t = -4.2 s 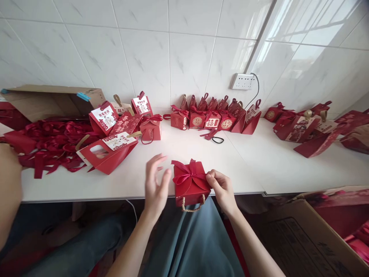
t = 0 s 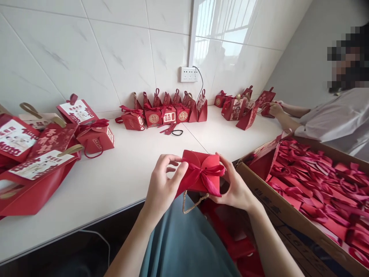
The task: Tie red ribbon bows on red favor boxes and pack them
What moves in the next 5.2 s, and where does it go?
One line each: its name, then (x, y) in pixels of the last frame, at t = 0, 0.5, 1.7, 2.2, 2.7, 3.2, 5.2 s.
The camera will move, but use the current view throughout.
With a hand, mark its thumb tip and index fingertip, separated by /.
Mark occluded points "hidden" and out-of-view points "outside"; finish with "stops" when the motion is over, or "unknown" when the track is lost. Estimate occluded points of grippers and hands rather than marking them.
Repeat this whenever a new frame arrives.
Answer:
square red favor box with ribbon bow and rope handles: (199, 174) (229, 166) (244, 161) (295, 149) (306, 161) (345, 174) (352, 196)
left hand: (185, 162)/(184, 163) (238, 184)/(246, 185) unknown
right hand: (207, 193)/(214, 153) (228, 193)/(251, 153) (237, 185)/(277, 151) unknown

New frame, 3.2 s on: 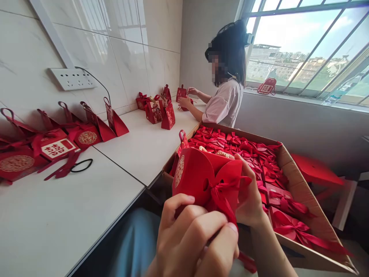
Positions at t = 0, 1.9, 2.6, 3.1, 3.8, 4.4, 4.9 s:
square red favor box with ribbon bow and rope handles: (208, 183) (222, 189) (216, 194) (218, 185) (215, 188) (211, 188) (210, 189)
left hand: (220, 222)/(232, 231) (213, 181)/(213, 155) (180, 149)/(190, 153) (211, 200)/(220, 190) (207, 199)/(214, 197) (202, 197)/(210, 194) (202, 194)/(206, 195)
right hand: (210, 209)/(239, 157) (221, 208)/(247, 160) (218, 214)/(238, 164) (217, 208)/(244, 160) (216, 208)/(242, 162) (213, 209)/(238, 163) (213, 210)/(237, 165)

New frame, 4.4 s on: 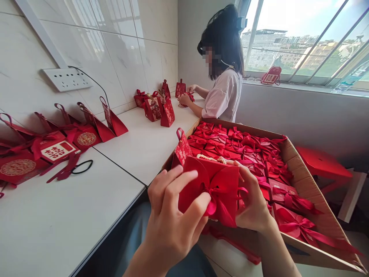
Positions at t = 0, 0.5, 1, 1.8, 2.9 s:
square red favor box with ribbon bow and rope handles: (209, 190) (208, 191) (213, 192) (214, 194) (212, 197)
left hand: (199, 201)/(207, 197) (199, 198)/(203, 197) (208, 213)/(219, 216) (208, 216)/(214, 213) (200, 212)/(207, 210)
right hand: (212, 210)/(237, 164) (212, 211)/(236, 165) (214, 213)/(243, 164) (214, 218)/(243, 166) (212, 218)/(239, 169)

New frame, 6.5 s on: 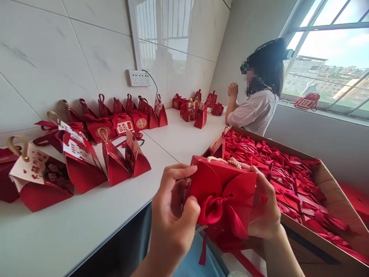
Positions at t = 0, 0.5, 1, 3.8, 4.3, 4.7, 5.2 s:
square red favor box with ribbon bow and rope handles: (221, 197) (213, 192) (214, 186) (228, 192) (234, 164) (236, 166) (242, 173)
left hand: (192, 192)/(198, 171) (188, 190)/(192, 169) (199, 201)/(195, 179) (230, 220)/(247, 220) (198, 170)/(198, 174) (201, 174)/(203, 178) (212, 169)/(210, 168)

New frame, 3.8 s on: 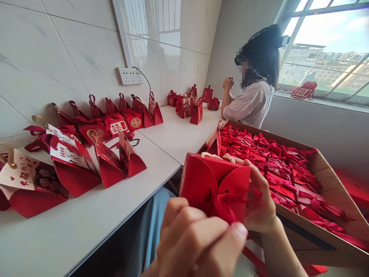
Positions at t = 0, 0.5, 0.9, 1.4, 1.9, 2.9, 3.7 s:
square red favor box with ribbon bow and rope handles: (215, 189) (231, 158) (233, 161) (240, 167) (245, 185) (282, 206) (315, 224)
left hand: (217, 216)/(232, 216) (191, 166)/(191, 170) (194, 171)/(196, 174) (203, 165)/(203, 164) (231, 179)/(220, 177) (283, 209)/(292, 214) (324, 254)/(358, 267)

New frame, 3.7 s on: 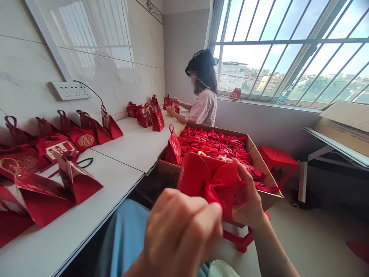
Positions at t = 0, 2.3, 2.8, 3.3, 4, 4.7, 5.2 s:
square red favor box with ribbon bow and rope handles: (208, 185) (184, 131) (184, 131) (184, 131) (184, 131) (184, 131) hidden
red and cream favor box with cartoon couple print: (79, 180) (79, 180) (79, 180) (101, 193) (23, 270) (45, 255) (42, 253)
left hand: (206, 200)/(212, 199) (155, 224)/(156, 219) outside/(17, 260) (9, 225)/(6, 213) outside (11, 220)/(7, 224) (19, 240)/(17, 239)

